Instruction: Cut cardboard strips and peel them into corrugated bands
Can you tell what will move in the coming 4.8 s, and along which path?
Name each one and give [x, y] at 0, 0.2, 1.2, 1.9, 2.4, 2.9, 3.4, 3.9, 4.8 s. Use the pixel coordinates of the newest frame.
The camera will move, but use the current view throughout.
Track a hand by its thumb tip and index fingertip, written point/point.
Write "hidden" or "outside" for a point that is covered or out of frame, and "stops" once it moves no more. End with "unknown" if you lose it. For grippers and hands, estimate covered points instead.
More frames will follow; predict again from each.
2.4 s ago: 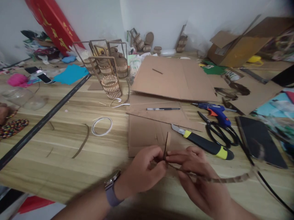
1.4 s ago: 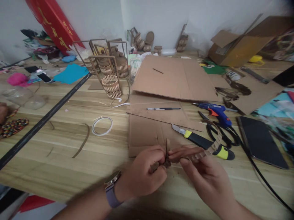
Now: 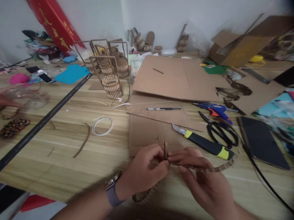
corrugated cardboard band: [148, 194] [148, 195] [150, 197] [147, 199] [145, 201] [153, 193] [145, 202] [144, 204] [161, 189]
thin brown cardboard liner strip: [225, 167] [222, 167] [245, 150] [223, 155] [201, 144] [214, 149] [210, 149] [218, 147] [208, 145]
left hand: [168, 162]/[162, 167] [162, 161]/[158, 167] [165, 163]/[161, 166] [159, 160]/[159, 164] [162, 163]/[159, 167] [168, 160]/[164, 165] [159, 158]/[157, 166] [163, 157]/[158, 167] [162, 160]/[165, 165]
right hand: [179, 163]/[178, 166] [168, 166]/[168, 165] [182, 163]/[178, 162] [172, 164]/[168, 165] [177, 155]/[171, 154] [177, 160]/[173, 159] [173, 161]/[169, 161] [178, 158]/[173, 158] [174, 159]/[169, 158]

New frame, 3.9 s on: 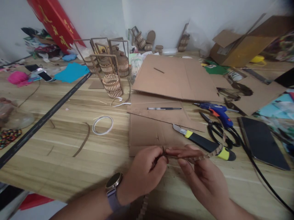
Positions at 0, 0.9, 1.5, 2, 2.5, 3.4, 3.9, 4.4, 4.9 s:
corrugated cardboard band: [145, 204] [162, 188] [162, 190] [154, 185] [194, 163] [125, 117] [122, 123] stops
thin brown cardboard liner strip: [221, 148] [210, 145] [198, 142] [216, 131] [203, 124] [231, 94] stops
black and yellow utility knife: [204, 143] [204, 143] [204, 143] [204, 143] [204, 143] [204, 143] [201, 138] [185, 109] [192, 111]
left hand: [164, 156]/[159, 167] [163, 160]/[166, 165] [164, 160]/[170, 165] [172, 152]/[171, 165] [173, 172]/[170, 186] [116, 128]/[116, 124] [143, 152]/[146, 143] [159, 154]/[162, 144] [158, 155]/[161, 149]
right hand: [179, 158]/[174, 158] [176, 159]/[170, 158] [181, 149]/[173, 150] [192, 143]/[196, 146] [203, 138]/[197, 142] [218, 110]/[220, 105] [195, 139]/[191, 132] [182, 111]/[179, 108] [176, 128]/[174, 124]

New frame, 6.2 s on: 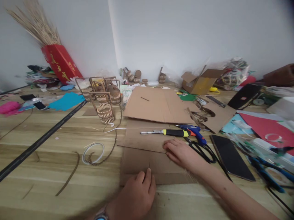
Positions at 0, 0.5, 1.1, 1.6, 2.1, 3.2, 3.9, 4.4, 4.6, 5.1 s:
clear plastic ruler: [155, 147] [149, 156] [151, 172] [157, 172] stops
left hand: [151, 187]/[153, 177] [149, 208]/[152, 195] [145, 200]/[149, 191] [134, 177]/[141, 174] [122, 177]/[133, 175] [120, 177]/[133, 174] [122, 179]/[133, 173] [122, 179]/[133, 174] [122, 178]/[133, 174] [124, 175]/[130, 180]
right hand: [168, 151]/[166, 152] [169, 159]/[170, 160] [180, 176]/[172, 173] [183, 175]/[177, 176] [192, 176]/[183, 172] [194, 176]/[185, 172] [192, 177]/[185, 173] [191, 178]/[185, 173] [191, 178]/[185, 173] [192, 177]/[182, 171]

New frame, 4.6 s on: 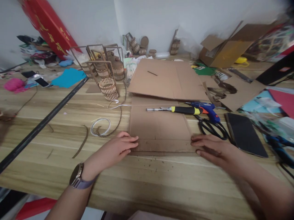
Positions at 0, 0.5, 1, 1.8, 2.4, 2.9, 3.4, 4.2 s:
clear plastic ruler: [164, 145] [165, 146] [170, 145] [175, 145] [169, 147] stops
black and clear pen: [160, 109] [160, 109] [160, 109] [160, 109] [160, 109] [160, 109] [188, 87] [223, 159]
left hand: [129, 149]/[140, 146] [131, 146]/[136, 150] [154, 145]/[174, 149] [156, 146]/[178, 149] [161, 148]/[178, 150] [164, 149]/[178, 150] [161, 147]/[177, 149] [154, 145]/[177, 148]
right hand: [198, 151]/[191, 147] [198, 151]/[188, 145] [198, 150]/[188, 146] [212, 125]/[212, 130] [171, 134]/[175, 140] [164, 114]/[162, 115] [182, 84]/[185, 87] [199, 152]/[196, 149]

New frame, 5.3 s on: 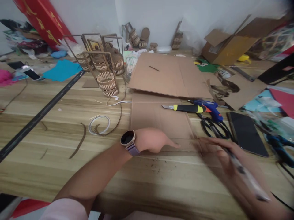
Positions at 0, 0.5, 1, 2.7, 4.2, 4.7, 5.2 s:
clear plastic ruler: [175, 145] [178, 144] [178, 145] [176, 145] [176, 144] [173, 145] [167, 145]
black and clear pen: [238, 165] [209, 173] [199, 162] [268, 172] [266, 170] [230, 156] [215, 153]
left hand: [156, 144]/[180, 147] [158, 145]/[181, 148] [161, 148]/[180, 149] [156, 144]/[179, 148] [155, 144]/[179, 148] [158, 146]/[180, 148] [142, 145]/[161, 147]
right hand: [210, 150]/[204, 140] [180, 162]/[177, 163] [174, 154]/[171, 155] [227, 158]/[225, 159] [222, 157]/[221, 157] [205, 146]/[203, 146] [192, 145]/[192, 146]

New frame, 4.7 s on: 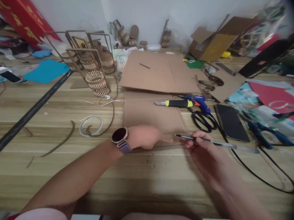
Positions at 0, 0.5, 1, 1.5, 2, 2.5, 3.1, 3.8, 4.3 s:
black and clear pen: [216, 144] [205, 142] [155, 158] [151, 160] [154, 159] [164, 160] [193, 156] [151, 159] [164, 159]
left hand: [152, 142]/[173, 141] [137, 142]/[155, 142] [137, 141]/[155, 143] [138, 139]/[155, 144] [138, 140]/[155, 144] [137, 142]/[155, 145] [137, 144]/[155, 143] [138, 141]/[155, 144] [138, 143]/[151, 147]
right hand: [195, 137]/[194, 138] [183, 138]/[183, 139] [135, 154]/[132, 154] [133, 153]/[130, 154] [133, 152]/[130, 154] [143, 152]/[142, 154] [167, 151]/[168, 150] [131, 152]/[132, 156] [142, 151]/[144, 156]

